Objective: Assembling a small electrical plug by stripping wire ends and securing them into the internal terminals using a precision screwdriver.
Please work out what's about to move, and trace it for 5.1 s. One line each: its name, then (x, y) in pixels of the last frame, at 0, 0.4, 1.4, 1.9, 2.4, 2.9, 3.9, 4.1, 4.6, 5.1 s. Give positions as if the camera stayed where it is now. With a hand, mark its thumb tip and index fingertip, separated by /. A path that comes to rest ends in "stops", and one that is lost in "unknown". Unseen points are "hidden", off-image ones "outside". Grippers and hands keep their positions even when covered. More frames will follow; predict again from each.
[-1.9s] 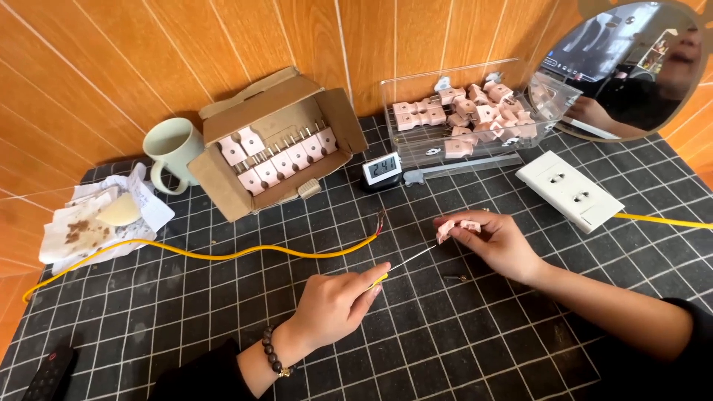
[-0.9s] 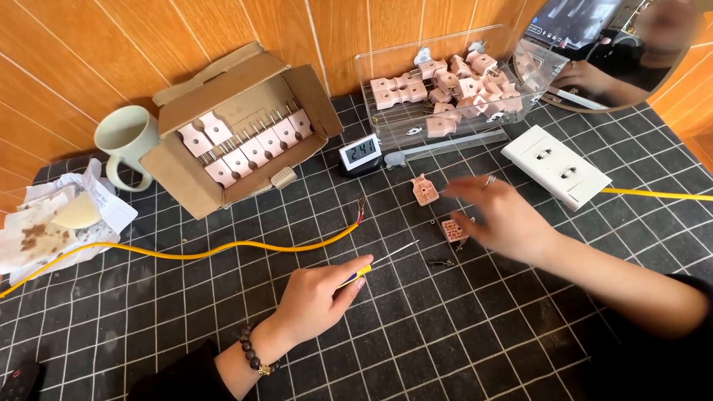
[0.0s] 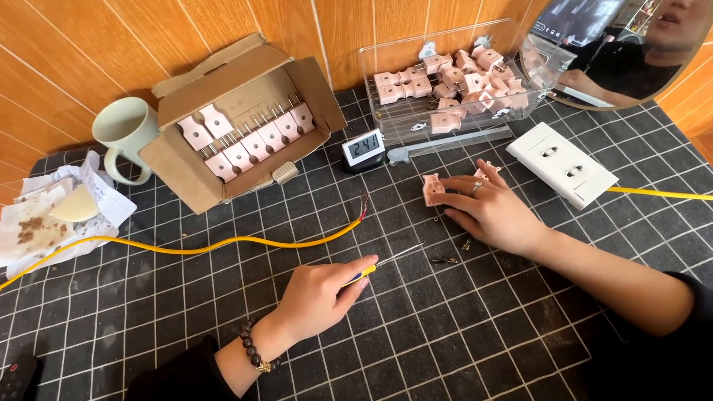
pink plug shell half: (433, 189) (452, 169) (448, 174) stops
pink plug shell half: (485, 172) (480, 171) (467, 169) (468, 174) stops
metal plug prong: (467, 243) (467, 243) (467, 243) (467, 243) (450, 230) (446, 229) (425, 229) stops
left hand: (364, 281)/(376, 260) (363, 281)/(377, 260) (365, 281)/(378, 260) (364, 281)/(377, 260) (364, 282)/(378, 261) (367, 284)/(379, 264) (358, 272)/(365, 256) (359, 268)/(365, 257) (356, 278)/(365, 257) (348, 265)/(361, 248)
right hand: (449, 211)/(432, 201) (459, 192)/(459, 185) (468, 193)/(459, 168) (475, 230)/(451, 225) (459, 235)/(460, 230) (450, 235)/(440, 229) (433, 229)/(419, 224) (432, 231)/(418, 227) (426, 239)/(415, 234) (425, 232)/(417, 226)

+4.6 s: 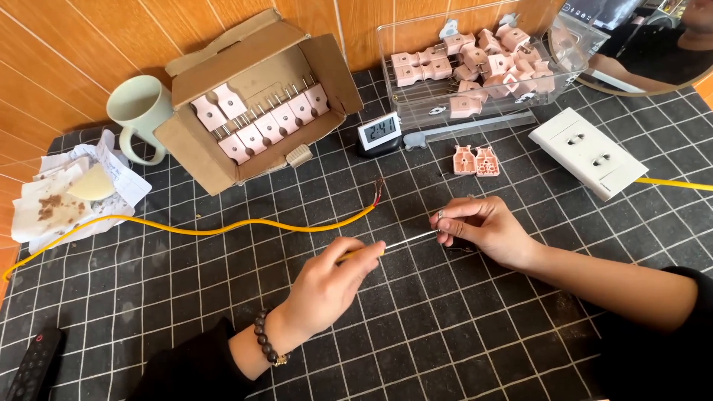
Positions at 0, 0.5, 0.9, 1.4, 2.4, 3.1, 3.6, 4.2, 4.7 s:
yellow and blue screwdriver: (379, 251) (376, 251) (375, 250) (376, 247) (366, 240) (369, 244) (376, 255) (377, 259) (386, 268)
metal plug prong: (462, 248) (462, 248) (462, 248) (462, 248) (462, 248) (455, 251) (456, 214) (458, 225) (463, 234)
left hand: (369, 265)/(380, 245) (362, 252)/(376, 236) (361, 254)/(372, 229) (366, 256)/(380, 231) (367, 254)/(367, 224) (370, 257)/(371, 230) (373, 265)/(382, 244) (371, 265)/(383, 247) (378, 272)/(388, 257)
right hand: (442, 228)/(430, 223) (440, 221)/(433, 214) (439, 221)/(432, 215) (437, 221)/(431, 215) (449, 221)/(440, 208) (470, 253)/(465, 254) (461, 215)/(453, 212) (461, 225)/(454, 218) (465, 237)/(465, 235)

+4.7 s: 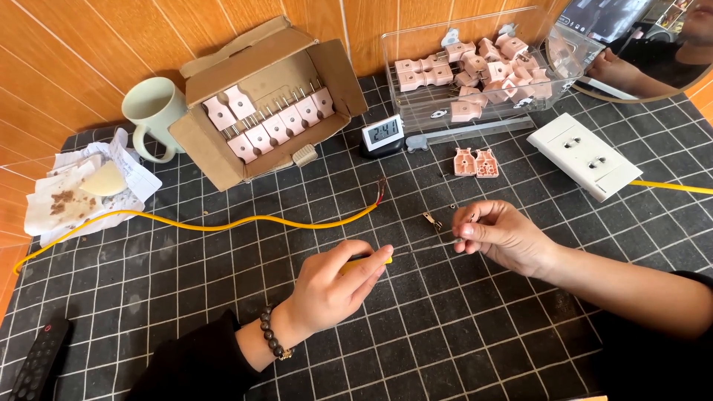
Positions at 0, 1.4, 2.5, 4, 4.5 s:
yellow and blue screwdriver: (388, 260) (379, 257) (378, 249) (394, 273) (396, 275)
metal plug prong: (461, 229) (456, 233) (453, 229) (455, 214) (449, 213)
left hand: (380, 265)/(389, 249) (361, 249)/(378, 231) (376, 252)/(383, 238) (397, 280)/(394, 266) (341, 244)/(355, 234)
right hand: (464, 233)/(464, 231) (448, 235)/(450, 238) (448, 229)/(447, 230) (456, 217)/(450, 212) (450, 214)/(446, 208)

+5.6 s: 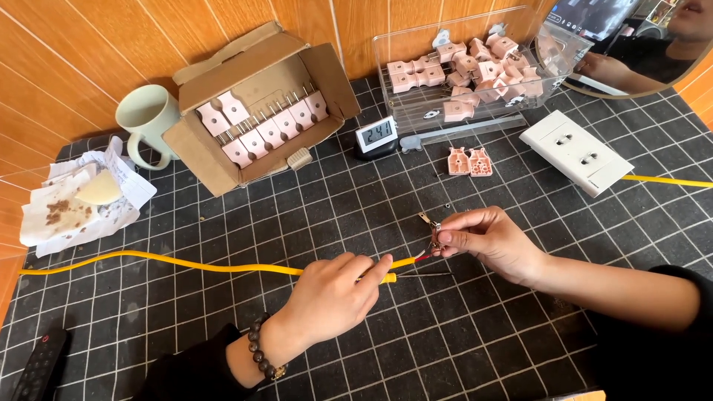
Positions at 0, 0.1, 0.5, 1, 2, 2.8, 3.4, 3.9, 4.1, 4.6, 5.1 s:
metal plug prong: (436, 237) (435, 237) (436, 244) (441, 253) (433, 238) (438, 267) (439, 253) (437, 255) (436, 251) (432, 255) (436, 258)
yellow cable with stripped ends: (221, 268) (221, 269) (224, 266) (226, 267) (227, 268) (225, 259) (231, 282) (229, 271) stops
left hand: (376, 280)/(389, 260) (375, 280)/(388, 259) (376, 281)/(387, 260) (376, 285)/(390, 267) (366, 274)/(384, 260) (369, 279)/(382, 260) (378, 298)/(399, 280) (367, 284)/(386, 267) (355, 277)/(384, 260) (357, 278)/(382, 262) (365, 286)/(384, 267)
right hand: (445, 242)/(436, 235) (444, 243)/(435, 236) (442, 249)/(436, 243) (444, 254)/(436, 256) (438, 242)/(434, 241) (442, 271)/(436, 268) (445, 251)/(437, 250) (443, 255)/(436, 255) (441, 258)/(432, 252) (438, 264)/(430, 251) (441, 260)/(431, 258)

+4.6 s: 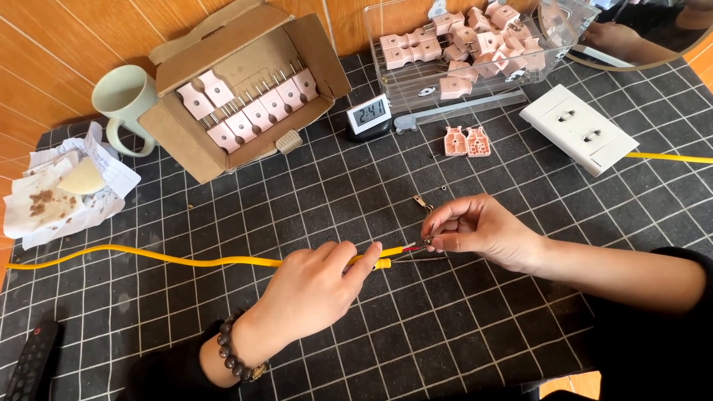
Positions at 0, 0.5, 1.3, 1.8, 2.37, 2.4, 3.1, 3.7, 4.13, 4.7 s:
yellow and blue screwdriver: (385, 263) (385, 263) (385, 263) (385, 263) (385, 263) (385, 263) (385, 263) (385, 263) (373, 248) (357, 230)
metal plug prong: (428, 238) (432, 241) (440, 236) (444, 227) (436, 237) (435, 237) (427, 234) (419, 243) (422, 231) (425, 227)
left hand: (351, 263)/(376, 246) (360, 272)/(379, 251) (363, 272)/(383, 253) (371, 275)/(397, 257) (377, 275)/(397, 257) (377, 276)/(399, 257) (373, 276)/(411, 264) (377, 277)/(418, 259) (372, 269)/(387, 266) (324, 238)/(350, 215)
right hand: (434, 248)/(426, 235) (437, 243)/(427, 241) (448, 235)/(438, 238) (448, 225)/(442, 227) (439, 239)/(435, 237) (437, 240)/(433, 238) (431, 231)/(426, 231) (420, 242)/(420, 243) (421, 227)/(418, 227) (425, 221)/(422, 222)

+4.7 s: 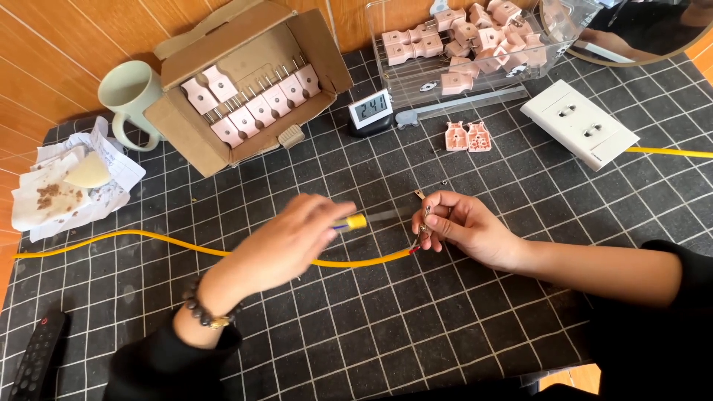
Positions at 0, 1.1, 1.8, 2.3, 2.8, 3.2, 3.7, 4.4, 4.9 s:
yellow and blue screwdriver: (358, 222) (360, 241) (363, 247) (368, 248) (364, 249) (346, 208) (342, 212) (336, 218) (336, 218)
metal plug prong: (426, 222) (422, 219) (421, 222) (420, 223) (422, 223) (423, 214) (420, 224) (402, 180) (404, 179)
left hand: (325, 232)/(351, 210) (350, 249)/(367, 237) (364, 260)/(361, 228) (368, 264)/(358, 261) (362, 255)/(376, 256) (343, 216)/(351, 198) (366, 240)/(371, 225) (368, 249)/(378, 231) (371, 249)/(381, 232)
right hand: (425, 216)/(422, 217) (425, 215)/(422, 214) (426, 220)/(424, 220) (423, 222)/(423, 224) (425, 222)/(426, 224) (425, 215)/(425, 206) (421, 231)/(422, 220) (425, 214)/(422, 198) (437, 203)/(426, 191)

